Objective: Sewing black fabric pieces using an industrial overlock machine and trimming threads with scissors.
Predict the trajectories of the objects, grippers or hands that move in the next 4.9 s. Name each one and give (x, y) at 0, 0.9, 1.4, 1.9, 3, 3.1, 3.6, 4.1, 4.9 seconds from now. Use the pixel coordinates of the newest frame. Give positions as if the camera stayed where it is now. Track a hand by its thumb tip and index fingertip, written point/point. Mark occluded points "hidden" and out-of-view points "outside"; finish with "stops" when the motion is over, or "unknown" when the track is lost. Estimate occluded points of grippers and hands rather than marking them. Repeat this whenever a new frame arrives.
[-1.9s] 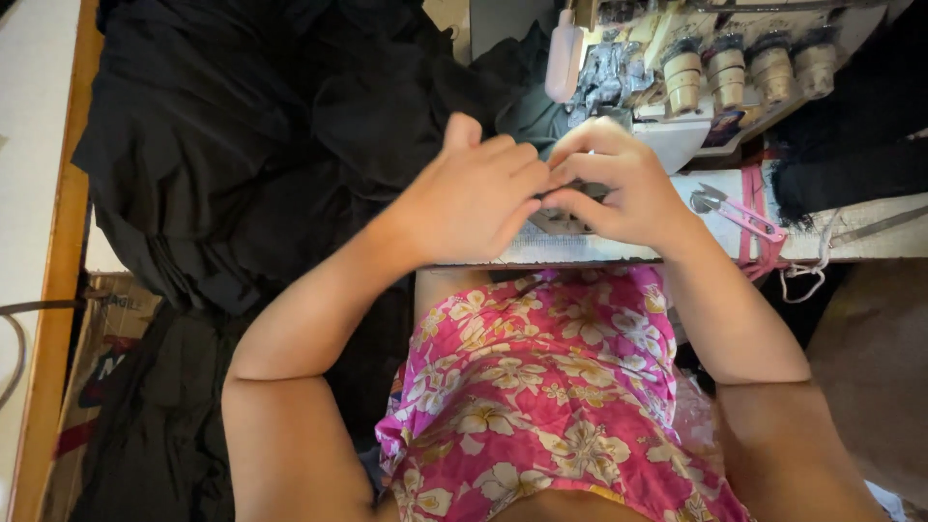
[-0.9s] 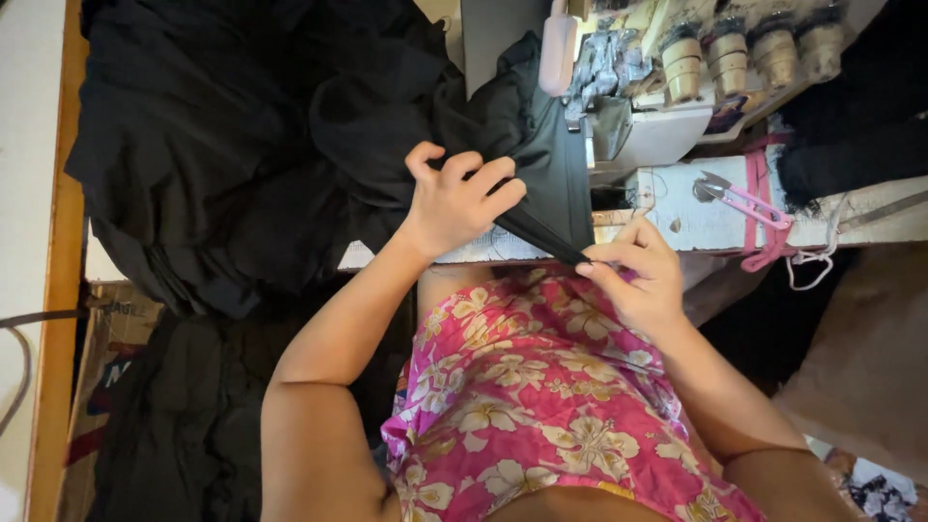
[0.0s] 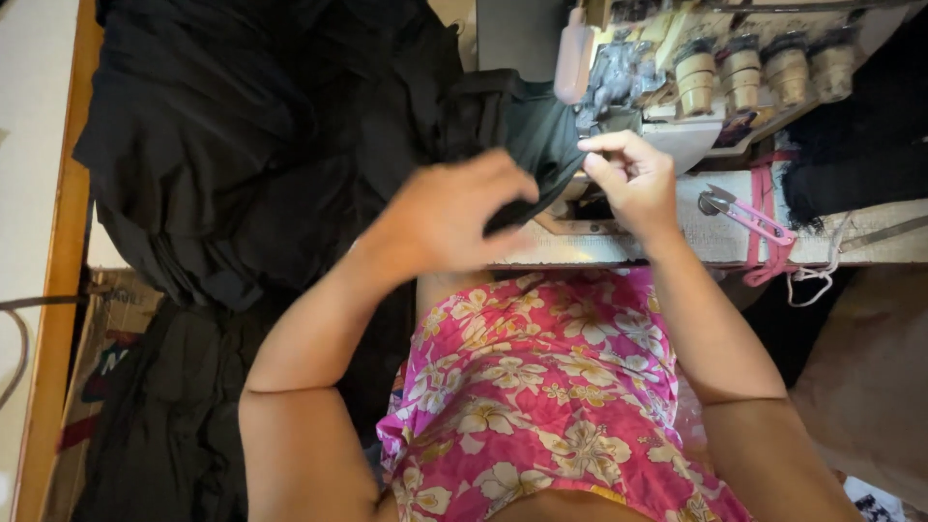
black fabric garment: (435, 116) (439, 118) (425, 123) (419, 120) (418, 128) (424, 126) (449, 130) (456, 142) (451, 141)
left hand: (519, 215)/(522, 184) (496, 279)/(492, 273) (444, 182)/(419, 195) (436, 183)/(432, 193) (437, 208)/(434, 219) (441, 204)/(442, 217) (551, 194)/(547, 199) (580, 283)/(567, 275) (587, 221)/(572, 217)
right hand: (589, 158)/(583, 148) (454, 242)/(471, 238) (535, 160)/(539, 170) (527, 158)/(540, 167) (512, 178)/(525, 143) (517, 177)/(521, 158) (581, 272)/(588, 265) (589, 190)/(580, 183) (602, 181)/(585, 181)

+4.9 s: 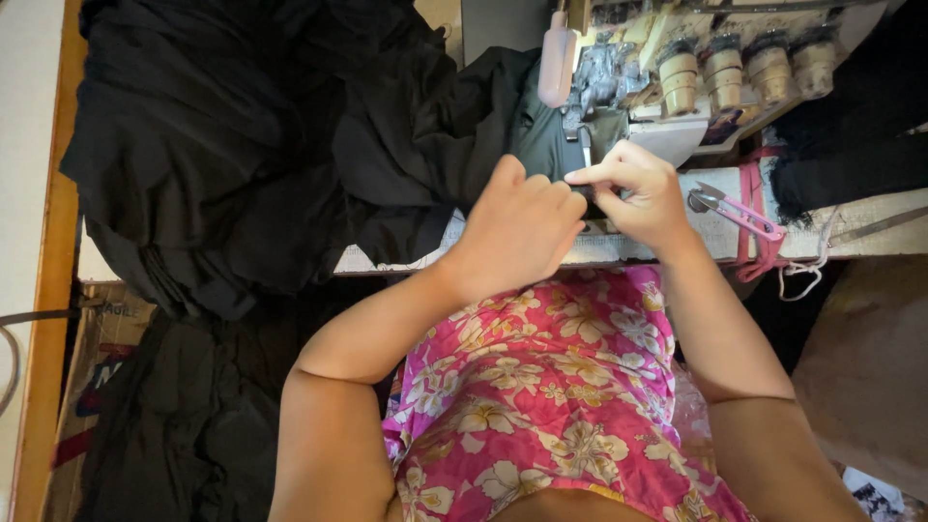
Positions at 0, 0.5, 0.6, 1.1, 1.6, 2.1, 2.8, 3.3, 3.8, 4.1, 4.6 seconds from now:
black fabric garment: (442, 145) (439, 148) (439, 149) (434, 141) (427, 134) (417, 121) (416, 125) (416, 125) (392, 113) (399, 111) (400, 133)
left hand: (579, 222)/(565, 218) (572, 239)/(567, 235) (577, 242)/(567, 236) (552, 223)/(567, 205) (510, 185)/(563, 183) (503, 156)/(560, 164) (554, 192)/(532, 189) (513, 187)/(550, 169) (468, 127)/(542, 97) (519, 153)/(526, 101) (526, 165)/(524, 126)
right hand: (593, 182)/(577, 182) (623, 183)/(621, 180) (618, 178)/(630, 157) (576, 224)/(576, 228) (569, 222)/(576, 219) (568, 182)/(572, 178) (569, 184)/(567, 166) (570, 185)/(572, 186) (661, 200)/(674, 176) (720, 220)/(737, 197) (723, 224)/(738, 208)

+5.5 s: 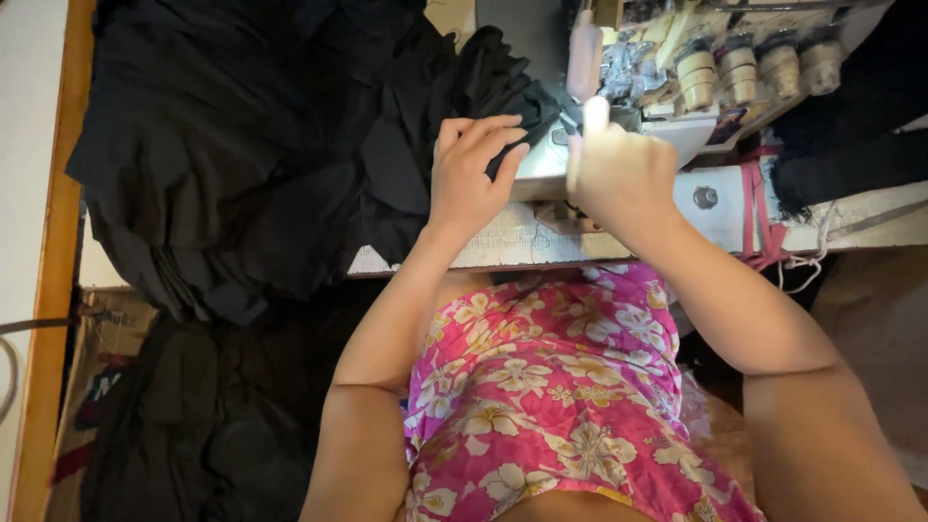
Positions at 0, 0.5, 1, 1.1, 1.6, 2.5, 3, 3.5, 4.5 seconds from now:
black fabric garment: (428, 109) (444, 147) (428, 149) (428, 149) (455, 171) (459, 172) (477, 180) (459, 149) (462, 111)
pink thread snips: (574, 139) (604, 152) (606, 160) (599, 158) (577, 149) (580, 156) (679, 173) (752, 184) hidden
white hinged machine cover: (682, 136) (682, 136) (682, 136) (682, 136) (682, 136) (682, 136) (682, 136) (682, 136) (659, 141)
left hand: (523, 142)/(525, 141) (489, 245)/(493, 247) (497, 180)/(509, 130) (514, 126)/(516, 77) (522, 106)/(521, 94) (505, 106)/(506, 105) (502, 123)/(513, 100) (577, 174)/(562, 128) (569, 149)/(562, 126)
right hand: (575, 143)/(597, 142) (590, 164)/(616, 142) (594, 168)/(616, 154) (587, 165)/(603, 157) (576, 154)/(591, 142) (548, 161)/(587, 185) (664, 185)/(666, 171) (711, 190)/(718, 182) (621, 129)/(650, 142)

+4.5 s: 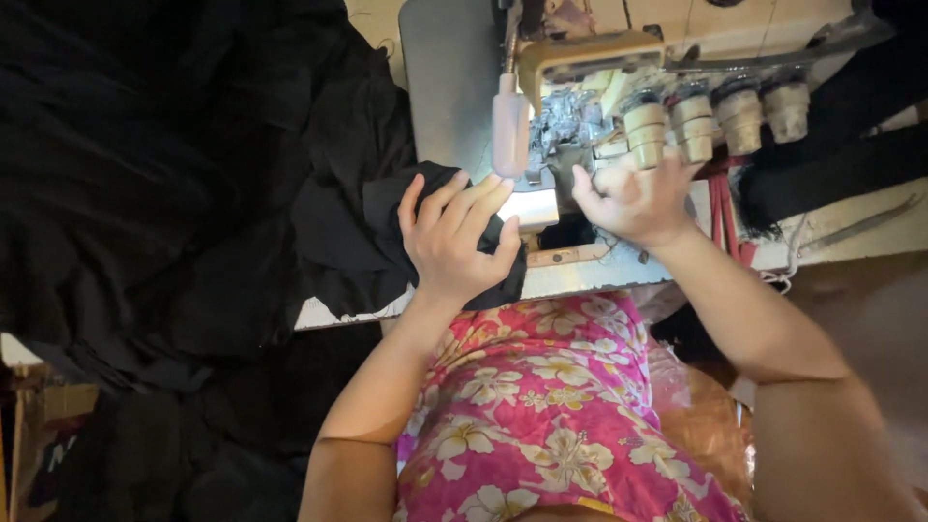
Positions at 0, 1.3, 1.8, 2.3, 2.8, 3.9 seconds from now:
black fabric garment: (377, 225) (423, 236) (427, 233) (439, 226) (431, 244) (404, 246)
metal tweezers: (861, 222) (861, 222) (861, 222) (861, 222) (882, 231) (597, 162)
white hinged machine cover: (616, 196) (608, 229) stops
left hand: (516, 217)/(508, 187) (497, 200)/(510, 183) stops
right hand: (578, 168)/(609, 185) (775, 37)/(755, 48) (777, 71)/(779, 57) unknown

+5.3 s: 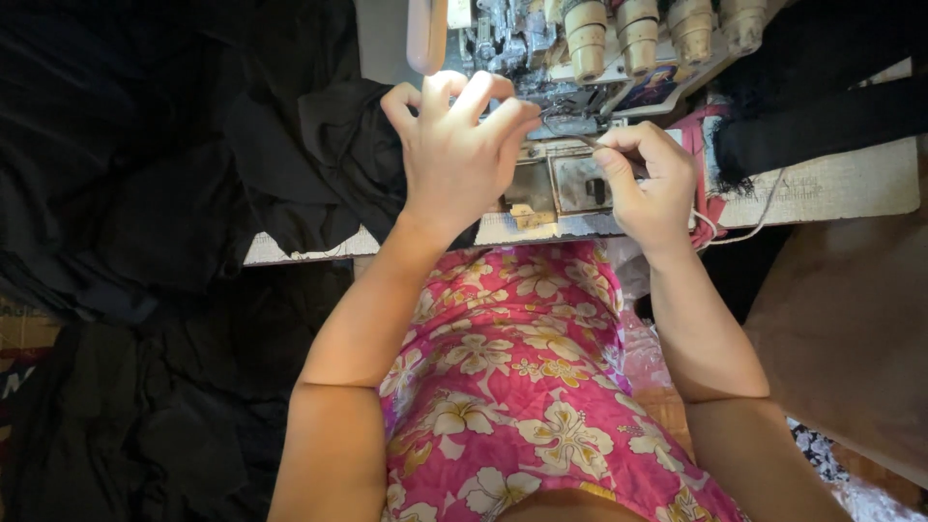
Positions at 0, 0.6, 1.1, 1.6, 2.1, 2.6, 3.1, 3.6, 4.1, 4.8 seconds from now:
metal tweezers: (609, 146) (578, 127) (571, 103) (579, 135) (594, 134) (583, 180) (601, 178) (545, 162) (551, 147) hidden
left hand: (532, 106)/(524, 123) (495, 148)/(504, 162) (419, 70)/(417, 51) (415, 59)/(427, 30) (415, 78)/(426, 15) (474, 104)/(451, 112) (532, 149)/(536, 130) (515, 127)/(475, 143) (503, 116)/(477, 135) (483, 173)/(474, 198)
right hand: (605, 148)/(603, 152) (545, 108)/(539, 107) (531, 99)/(533, 130) (545, 129)/(548, 152) (557, 131)/(549, 139) (553, 177)/(544, 157) (562, 160)/(548, 173) (537, 146)/(561, 170) (535, 134)/(562, 163) (621, 192)/(660, 166)

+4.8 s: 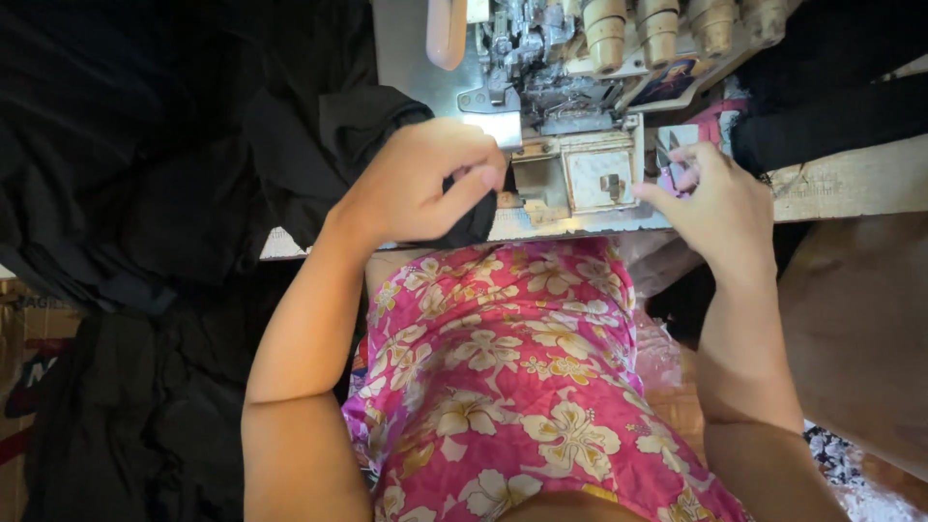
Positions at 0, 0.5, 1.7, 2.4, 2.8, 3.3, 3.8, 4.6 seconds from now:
pink thread snips: (676, 168) (679, 169) (687, 171) (713, 177) stops
metal tweezers: hidden hidden hidden (681, 207) (700, 230) (678, 225) (805, 495) (737, 230)
left hand: (498, 164)/(488, 189) (490, 155)/(511, 162) (523, 159)/(524, 165) (601, 170)/(625, 176) (599, 187)/(612, 172) (631, 215)/(642, 216) (629, 223)/(635, 209) (624, 214)/(603, 164)
right hand: (635, 185)/(675, 159) (669, 178)/(689, 163) (680, 171)/(680, 152) (601, 209)/(611, 189) (619, 227)/(631, 231) (603, 224)/(615, 228) (841, 511)/outside (668, 241)/(663, 196)

